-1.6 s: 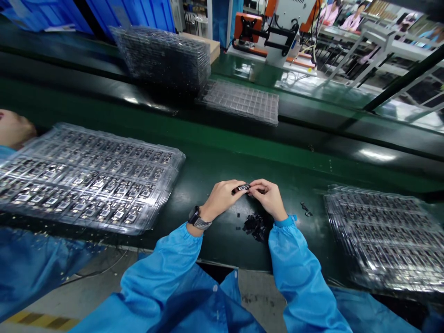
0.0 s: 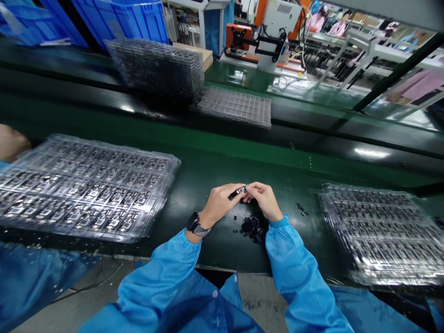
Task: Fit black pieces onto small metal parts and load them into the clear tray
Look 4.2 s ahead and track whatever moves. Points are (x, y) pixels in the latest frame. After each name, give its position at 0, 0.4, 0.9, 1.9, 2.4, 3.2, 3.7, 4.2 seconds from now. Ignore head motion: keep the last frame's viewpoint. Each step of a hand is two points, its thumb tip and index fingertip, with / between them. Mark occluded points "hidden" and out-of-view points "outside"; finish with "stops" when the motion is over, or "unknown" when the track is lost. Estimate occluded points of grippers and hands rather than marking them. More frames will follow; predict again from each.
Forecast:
small metal part: (238, 192) (238, 190) (190, 202) hidden hidden hidden hidden hidden
small metal part: hidden hidden hidden hidden hidden hidden (259, 136) (226, 162)
left hand: (242, 193)/(245, 187) (242, 192)/(245, 189) (188, 207)/(189, 199) (73, 188)/(62, 193) (184, 202)/(184, 199) (267, 145)/(259, 141) (263, 140)/(260, 138) (224, 165)/(227, 162)
right hand: (245, 187)/(245, 191) (246, 187)/(246, 191) (239, 197)/(240, 199) (237, 203)/(237, 205) (236, 218)/(236, 216) (239, 211)/(236, 208) (239, 203)/(238, 202) (236, 199)/(238, 199)

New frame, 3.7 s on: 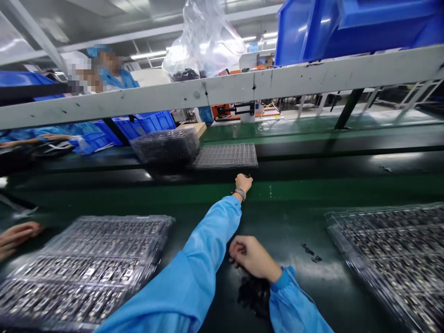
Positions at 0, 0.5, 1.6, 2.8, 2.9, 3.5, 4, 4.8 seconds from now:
small metal part: (248, 176) (214, 212) (235, 233) stops
left hand: (253, 179)/(250, 178) (213, 214)/(215, 211) (235, 237)/(240, 230) stops
right hand: (233, 258)/(232, 256) (227, 252)/(232, 251) (241, 235)/(245, 232) (241, 236)/(246, 233) (241, 236)/(247, 233) (239, 235)/(246, 229) (240, 231)/(247, 230) (239, 230)/(241, 235)

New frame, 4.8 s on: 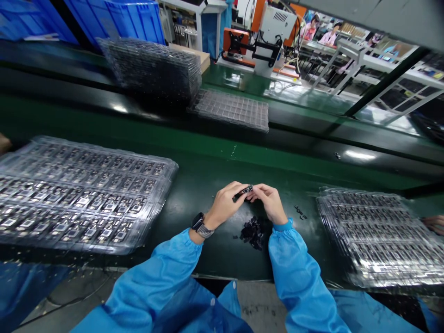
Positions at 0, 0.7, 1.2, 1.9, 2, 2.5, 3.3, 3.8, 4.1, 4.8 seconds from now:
small metal part: (243, 191) (246, 192) (229, 199) hidden hidden hidden hidden hidden hidden hidden
left hand: (245, 194)/(251, 187) (246, 195)/(253, 189) (228, 208)/(230, 197) (14, 211)/(22, 203) (49, 198)/(54, 189) (146, 190)/(145, 187) (150, 203)/(152, 197) (246, 196)/(245, 192) (257, 187)/(252, 187) unknown
right hand: (253, 187)/(249, 192) (256, 184)/(253, 190) (241, 222)/(242, 221) (237, 231)/(238, 233) (235, 228)/(237, 229) (237, 220)/(236, 218) (239, 211)/(234, 212) (247, 194)/(245, 190) (251, 188)/(249, 183) (245, 189)/(246, 184)

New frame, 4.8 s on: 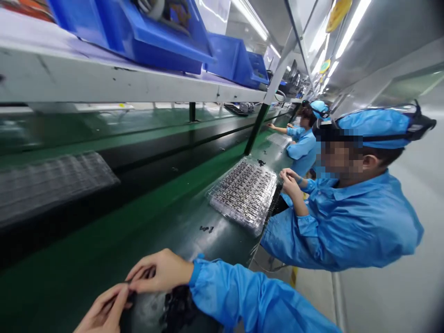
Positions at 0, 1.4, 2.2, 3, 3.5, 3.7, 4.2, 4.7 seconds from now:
small black piece: (128, 283) (135, 286) (134, 289) (132, 293) (131, 292) (126, 298) (127, 298) (127, 301)
right hand: (127, 290)/(126, 282) (127, 297)/(136, 292) (128, 298)/(137, 292) (129, 299)/(129, 295) (131, 297)/(129, 298) (132, 298)/(129, 299) (130, 301)/(129, 298) (131, 301)/(130, 304)

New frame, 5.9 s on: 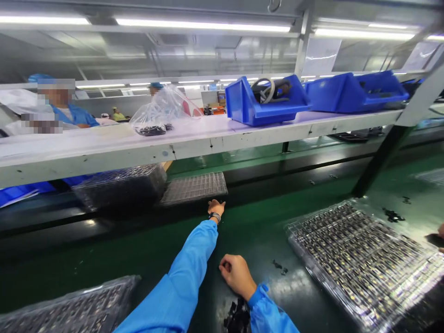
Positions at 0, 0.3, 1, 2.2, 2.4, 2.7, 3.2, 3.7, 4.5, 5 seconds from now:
small metal part: hidden hidden (205, 258) (214, 269) (213, 270) (212, 270) (211, 273) (215, 271) outside hidden
left hand: (225, 203)/(219, 203) (222, 199)/(219, 200) (205, 266)/(207, 258) (214, 272)/(218, 265) (213, 272)/(217, 264) (213, 271)/(217, 264) (212, 272)/(218, 264) (214, 274)/(220, 267) outside outside
right hand: (223, 269)/(220, 270) (224, 266)/(222, 269) (219, 266)/(221, 269) (218, 266)/(223, 267) (218, 265)/(224, 267) (218, 264)/(225, 268) (217, 263)/(221, 268) (218, 259)/(223, 271) (221, 261)/(225, 265) (219, 265)/(224, 267)

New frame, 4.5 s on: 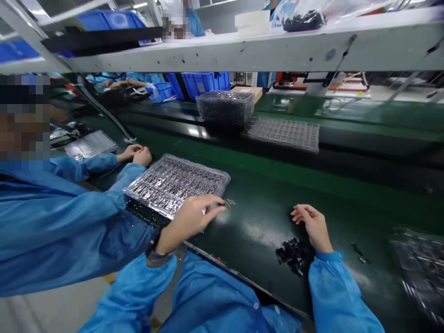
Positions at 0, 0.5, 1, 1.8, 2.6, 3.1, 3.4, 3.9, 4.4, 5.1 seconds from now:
small black piece: hidden hidden hidden hidden hidden (302, 233) (299, 223) (298, 220) (294, 215) (294, 216)
left hand: (224, 208)/(224, 204) (207, 187)/(204, 186) (206, 189)/(205, 187) (301, 240)/(300, 236) (295, 233)/(295, 236) (295, 229)/(295, 230) (296, 227)/(298, 228) (298, 224)/(298, 224) (295, 218)/(294, 218) (293, 216)/(294, 220)
right hand: (297, 205)/(295, 209) (295, 206)/(293, 210) (293, 206)/(292, 211) (335, 215)/(338, 220) (306, 244)/(307, 244) (306, 238)/(306, 233) (305, 229)/(302, 224) (299, 222)/(298, 221) (293, 220)/(297, 216) (294, 216)/(296, 217)

